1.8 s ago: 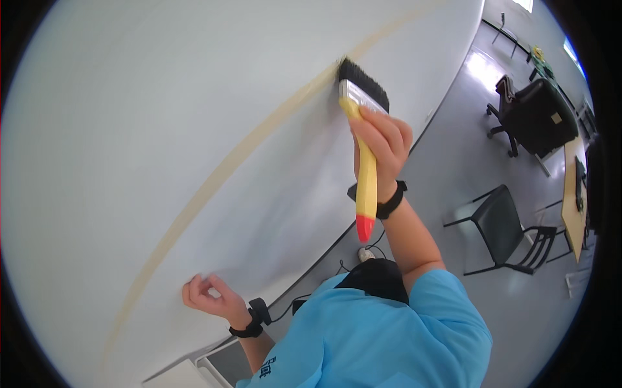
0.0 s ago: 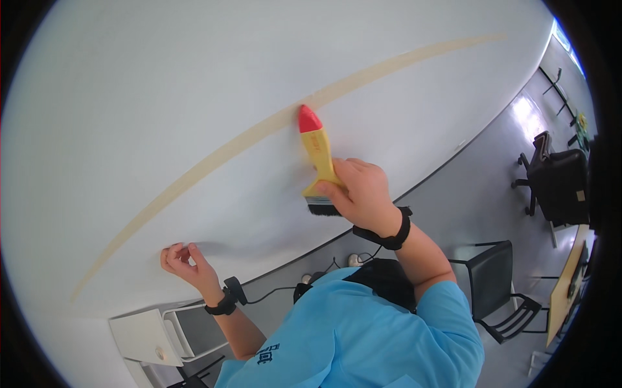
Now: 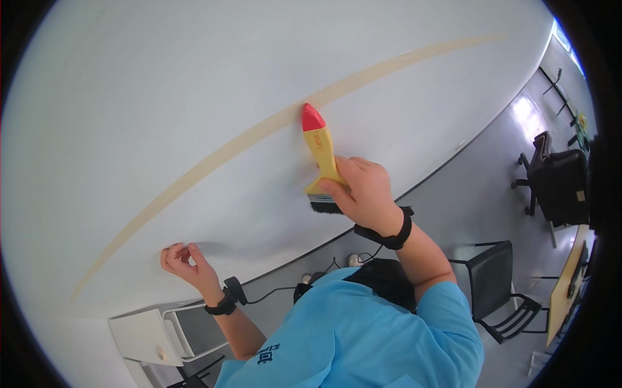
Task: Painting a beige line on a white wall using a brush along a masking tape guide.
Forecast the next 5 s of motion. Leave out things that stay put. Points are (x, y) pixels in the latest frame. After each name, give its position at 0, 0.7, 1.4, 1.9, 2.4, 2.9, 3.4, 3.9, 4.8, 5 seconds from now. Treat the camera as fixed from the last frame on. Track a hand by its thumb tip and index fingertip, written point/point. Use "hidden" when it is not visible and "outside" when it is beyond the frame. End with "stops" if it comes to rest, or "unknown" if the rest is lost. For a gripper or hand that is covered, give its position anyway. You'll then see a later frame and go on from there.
yellow paintbrush with red tip and black bristles: (327, 165) (324, 163) (333, 157) (328, 159) (315, 165) (306, 170) (339, 150) (416, 111) (395, 125) (424, 110)
right hand: (325, 181)/(327, 164) (326, 176)/(328, 156) (332, 169)/(336, 150) (330, 170)/(333, 153) (317, 180)/(320, 162) (312, 186)/(314, 168) (339, 168)/(345, 155) (409, 114)/(410, 108) (393, 133)/(399, 123) (418, 115)/(424, 111)

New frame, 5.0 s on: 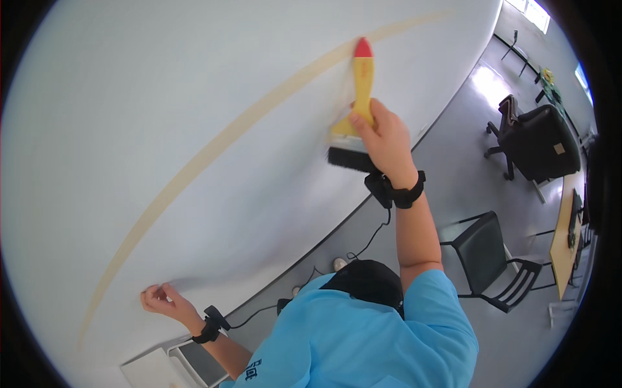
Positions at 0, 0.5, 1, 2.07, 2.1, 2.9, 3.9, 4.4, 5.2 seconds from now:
yellow paintbrush with red tip and black bristles: (362, 109) (326, 139) (254, 213) (419, 75) (420, 74) (267, 168) (420, 38) (441, 33) (396, 35)
left hand: (163, 284)/(155, 282) (161, 285)/(153, 284) (165, 284)/(157, 283) (163, 285)/(156, 284) (163, 285)/(156, 284) (164, 283)/(157, 282) (211, 226)/(181, 226) (215, 205)/(174, 207) (171, 181)/(123, 175)
right hand: (355, 116)/(362, 110) (322, 154)/(330, 142) (229, 227)/(231, 200) (416, 69)/(421, 63) (419, 69)/(424, 63) (249, 181)/(251, 159) (424, 36)/(419, 34) (435, 29)/(443, 25) (372, 54)/(358, 27)

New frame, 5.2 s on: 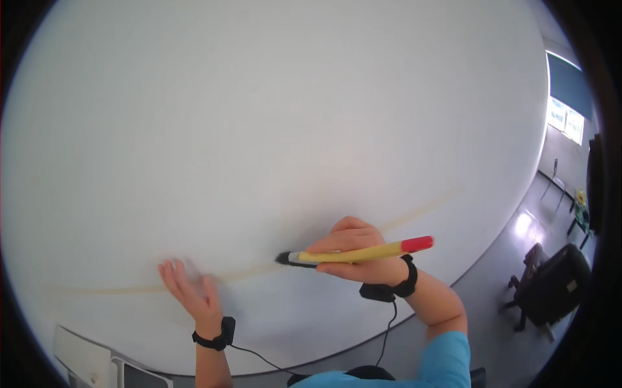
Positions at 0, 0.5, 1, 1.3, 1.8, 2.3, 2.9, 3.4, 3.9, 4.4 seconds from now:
yellow paintbrush with red tip and black bristles: (342, 256) (396, 87) outside (107, 12) outside (488, 12) outside (31, 191) (39, 162) (371, 1)
left hand: (200, 278)/(176, 261) (204, 270)/(178, 252) (199, 265)/(174, 246) unknown
right hand: (320, 267)/(315, 251) (363, 92)/(365, 69) (100, 4)/outside (86, 38)/(97, 26) outside outside/(481, 1) outside (32, 194)/(28, 191) (34, 189)/(35, 177) outside

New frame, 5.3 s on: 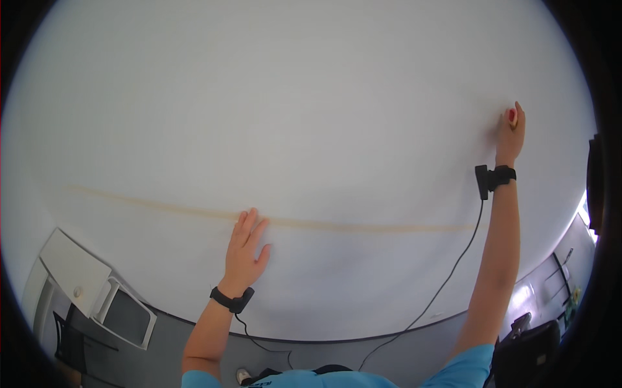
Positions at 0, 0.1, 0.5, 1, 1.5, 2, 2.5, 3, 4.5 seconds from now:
yellow paintbrush with red tip and black bristles: (512, 118) (498, 106) (337, 74) (120, 168) (321, 138) (489, 193) (438, 202) (213, 218) (159, 149)
left hand: (265, 243)/(266, 221) (256, 248)/(257, 227) (192, 287)/(192, 274) (165, 305)/(165, 297) (190, 320)/(190, 315) (227, 332)/(228, 325) (233, 340)/(234, 333) (210, 348)/(210, 340) (201, 353)/(201, 345)
right hand: (507, 112)/(514, 100) (494, 99)/(503, 86) (328, 58)/(336, 39) (116, 164)/(110, 151) (306, 132)/(304, 108) (489, 181)/(493, 167) (436, 192)/(444, 181) (206, 212)/(204, 204) (161, 138)/(152, 134)

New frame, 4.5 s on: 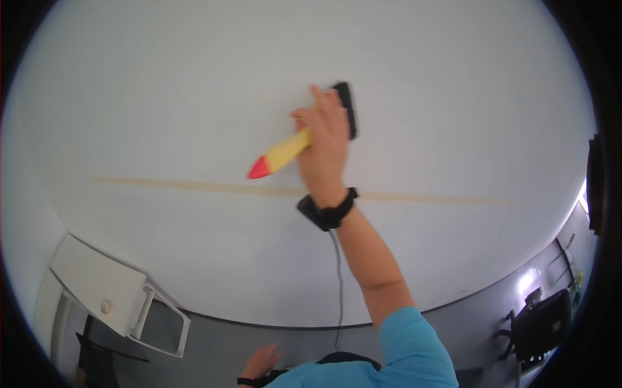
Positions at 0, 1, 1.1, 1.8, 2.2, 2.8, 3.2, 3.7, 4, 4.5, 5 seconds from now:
yellow paintbrush with red tip and black bristles: (309, 134) (461, 99) (465, 101) (431, 61) (268, 46) outside (447, 25) (518, 69) (467, 5) outside (230, 138)
left hand: (281, 353)/(277, 345) (275, 348)/(271, 341) (277, 347)/(272, 341) (284, 349)/(281, 345) (245, 350)/(246, 348) (232, 347)/(230, 345) (247, 338)/(245, 336) (253, 338)/(251, 336) (253, 340)/(251, 338) (245, 348)/(244, 345) (243, 350)/(242, 346)
right hand: (309, 122)/(304, 116) (454, 84)/(453, 76) (459, 86)/(459, 77) (429, 53)/(424, 40) (270, 42)/(258, 30) outside (445, 8)/outside (515, 51)/(517, 50) outside outside (231, 135)/(215, 130)

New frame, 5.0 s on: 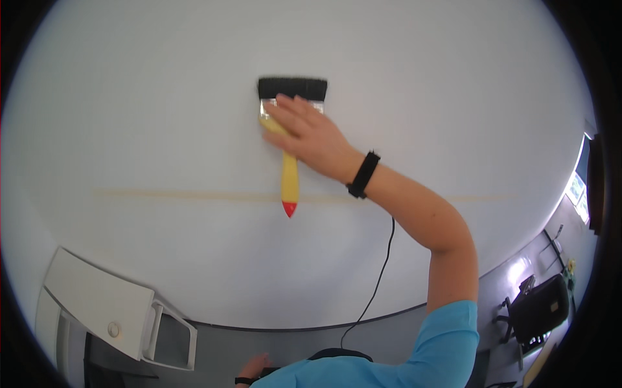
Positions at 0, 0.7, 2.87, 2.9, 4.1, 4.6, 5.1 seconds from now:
yellow paintbrush with red tip and black bristles: (291, 141) (308, 177) (343, 214) (340, 196) (284, 229) (278, 239) outside
right hand: (289, 138)/(274, 131) (298, 173)/(281, 173) (335, 216)/(318, 217) (332, 197)/(310, 197) (284, 227)/(272, 230) (278, 243)/(271, 245) outside

